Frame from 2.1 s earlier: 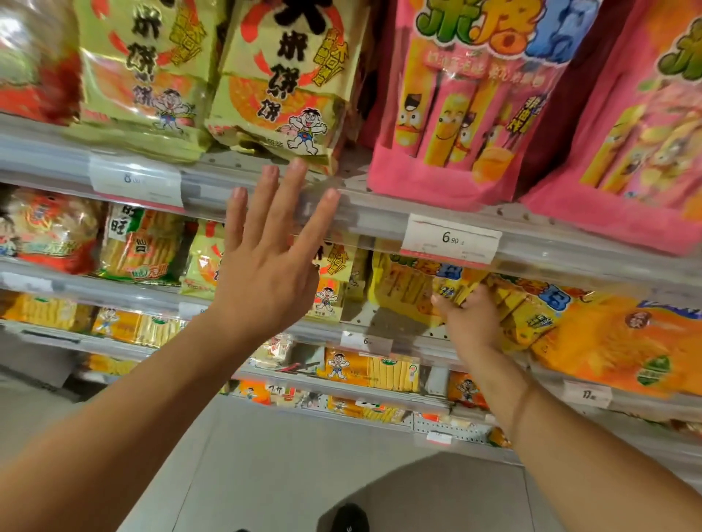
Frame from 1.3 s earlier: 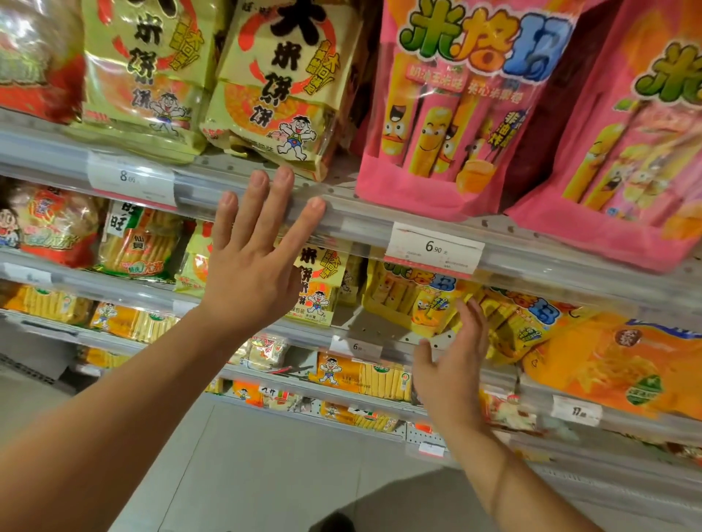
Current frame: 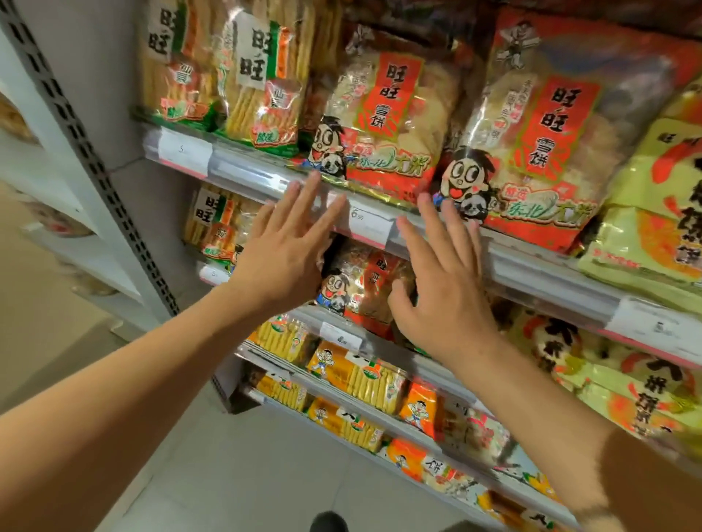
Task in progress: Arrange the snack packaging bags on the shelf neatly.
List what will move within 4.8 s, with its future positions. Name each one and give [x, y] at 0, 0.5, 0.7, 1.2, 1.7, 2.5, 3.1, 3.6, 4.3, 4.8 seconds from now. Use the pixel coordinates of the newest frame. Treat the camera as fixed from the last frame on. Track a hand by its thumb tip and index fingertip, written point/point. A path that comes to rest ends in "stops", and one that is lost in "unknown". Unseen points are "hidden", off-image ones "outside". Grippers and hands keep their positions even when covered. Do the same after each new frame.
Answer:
small red snow cracker bag: [284, 255] [279, 245] [279, 246] [288, 249] [226, 258] [170, 299] [287, 330] [448, 336] [440, 326] [442, 322]
small green-trimmed senbei bag: [447, 322] [447, 322] [452, 322] [451, 324] [370, 297] [281, 238] [272, 245] stops
left hand: [319, 256]/[336, 195] [291, 285]/[239, 240] [292, 281]/[239, 237] [286, 262]/[255, 242] [213, 290]/[190, 290] [147, 335]/[117, 329] [253, 358]/[235, 344] [377, 339]/[376, 316] [349, 347]/[372, 300] [355, 336]/[374, 296]
right hand: [398, 278]/[401, 218] [406, 351]/[439, 319] [443, 325]/[492, 325] [435, 326]/[483, 323] [348, 321]/[380, 313] [272, 279]/[304, 259] [288, 361]/[318, 354] [479, 355]/[497, 349] [483, 328]/[482, 333] [481, 339]/[492, 337]

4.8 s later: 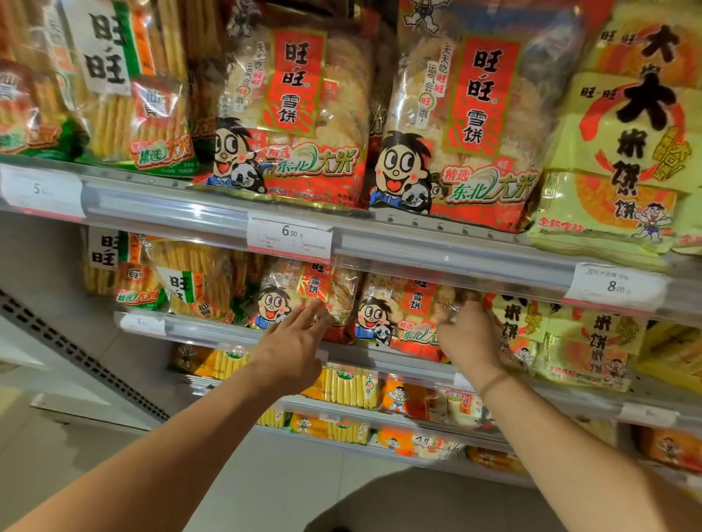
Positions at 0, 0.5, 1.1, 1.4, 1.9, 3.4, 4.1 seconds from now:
small red snow cracker bag: [406, 313] [419, 304] stops
large orange-red snow cracker bag: [430, 403] [430, 403] [430, 403] [430, 403] [430, 403] [460, 399] outside
left hand: [321, 354]/[331, 305] [151, 236]/[163, 181] [137, 244]/[141, 165] [161, 281]/[151, 201] [388, 439]/[404, 380] [433, 398]/[432, 385] outside
right hand: [447, 322]/[457, 317] [254, 255]/[232, 236] [250, 233]/[250, 187] [264, 269]/[257, 216] [527, 466]/[533, 411] [494, 394]/[508, 389] outside

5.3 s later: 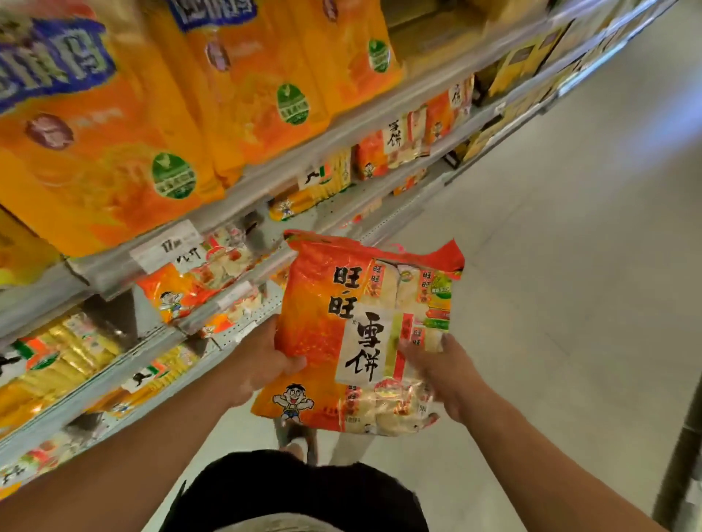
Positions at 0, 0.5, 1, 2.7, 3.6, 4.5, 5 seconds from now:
large orange-red snow cracker bag: [362, 335] [398, 247] [406, 246] [299, 171] [305, 190] [305, 190] hidden
large golden senbei bag: [313, 184] [313, 184] [302, 177] [313, 308] [340, 339] outside outside
left hand: [311, 363]/[299, 322] [328, 213]/[313, 216] [295, 199]/[275, 203] [340, 333]/[318, 335] [378, 383]/[348, 385] outside outside
right hand: [396, 342]/[409, 334] [435, 234]/[435, 226] [438, 235]/[429, 227] [344, 162]/[339, 162] [369, 295]/[356, 286] outside outside

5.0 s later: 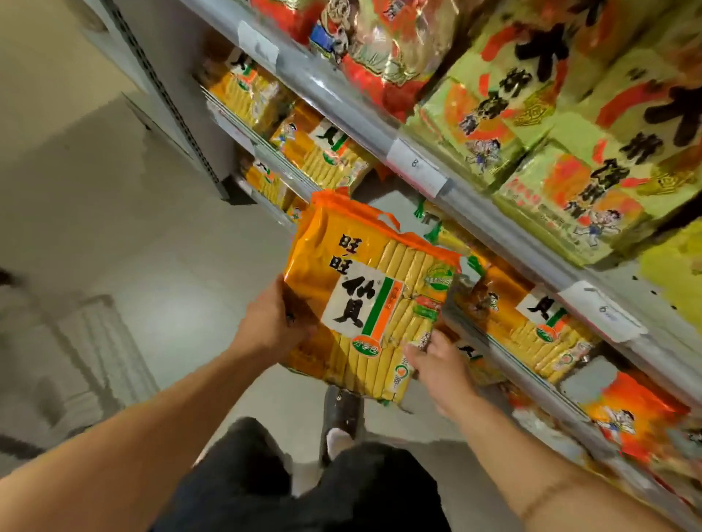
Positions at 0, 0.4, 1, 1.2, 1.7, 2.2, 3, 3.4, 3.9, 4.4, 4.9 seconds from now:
large golden senbei bag: [362, 302] [396, 245] [435, 209] [433, 212] [422, 222] stops
large orange-red snow cracker bag: [385, 281] [385, 281] [385, 281] [385, 281] [385, 281] [385, 281] [387, 279] [381, 292] [347, 343] outside outside
left hand: [316, 326]/[299, 283] [346, 245]/[339, 204] [391, 218]/[389, 188] [391, 219]/[390, 178] [372, 230]/[375, 207] [363, 236]/[372, 219] [365, 237]/[374, 218] [365, 238]/[373, 217] [325, 322]/[323, 305] [347, 471]/[366, 405] outside
right hand: [401, 345]/[407, 329] [410, 298]/[444, 285] [454, 250]/[481, 248] [452, 254]/[467, 248] [432, 281]/[445, 269] [390, 318]/[406, 301] [406, 284]/[417, 287] [403, 298]/[410, 298] [365, 370]/[366, 369] outside outside

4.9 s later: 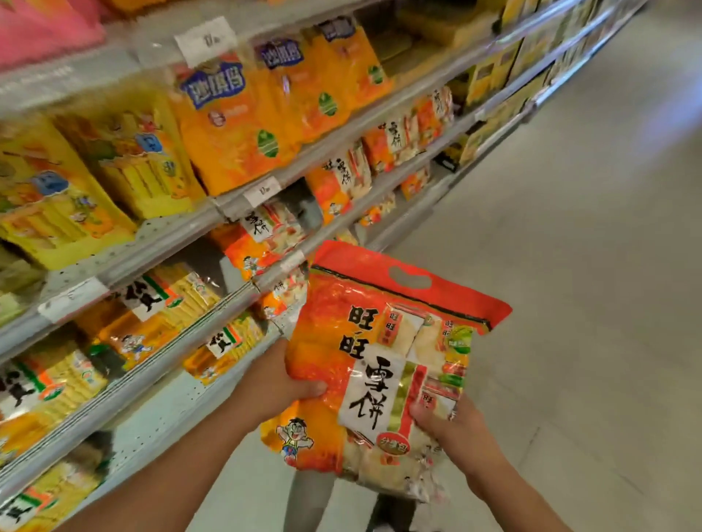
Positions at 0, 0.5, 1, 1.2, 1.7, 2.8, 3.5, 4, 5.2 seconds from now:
large orange-red snow cracker bag: [378, 373] [430, 260] [416, 241] [401, 253] [383, 247] [349, 235] [335, 241] [337, 241] [326, 242]
large golden senbei bag: [346, 237] [346, 237] [346, 237] [346, 237] [324, 255] [343, 300] [355, 290] [356, 289] [338, 301]
left hand: [332, 386]/[307, 350] [405, 274]/[377, 265] [402, 255]/[383, 256] [392, 267]/[376, 270] [334, 259]/[325, 257] [346, 319]/[336, 316] [357, 309]/[347, 308] [358, 308]/[347, 309] [341, 321]/[331, 321]
right hand: [410, 410]/[422, 389] [455, 272]/[462, 266] [435, 240]/[439, 236] [422, 249]/[422, 243] [398, 248]/[395, 244] [357, 227]/[356, 222] [342, 237]/[346, 235] [348, 246]/[350, 238] [345, 286]/[335, 275]

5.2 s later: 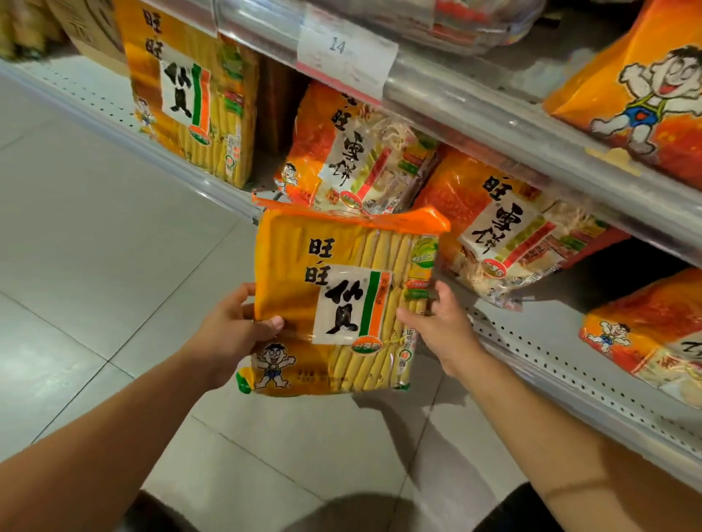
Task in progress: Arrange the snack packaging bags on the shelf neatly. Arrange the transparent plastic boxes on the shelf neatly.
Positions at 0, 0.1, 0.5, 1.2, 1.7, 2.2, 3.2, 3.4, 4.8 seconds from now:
large golden senbei bag: [340, 302] [309, 293] outside outside outside [38, 8] outside outside hidden
left hand: [280, 322]/[277, 295] [250, 317]/[244, 292] outside outside outside [8, 40]/outside outside unknown
right hand: [394, 313]/[417, 283] [378, 310]/[408, 275] [39, 221]/[59, 165] outside [63, 60]/[90, 33] [98, 59]/[129, 39] outside unknown

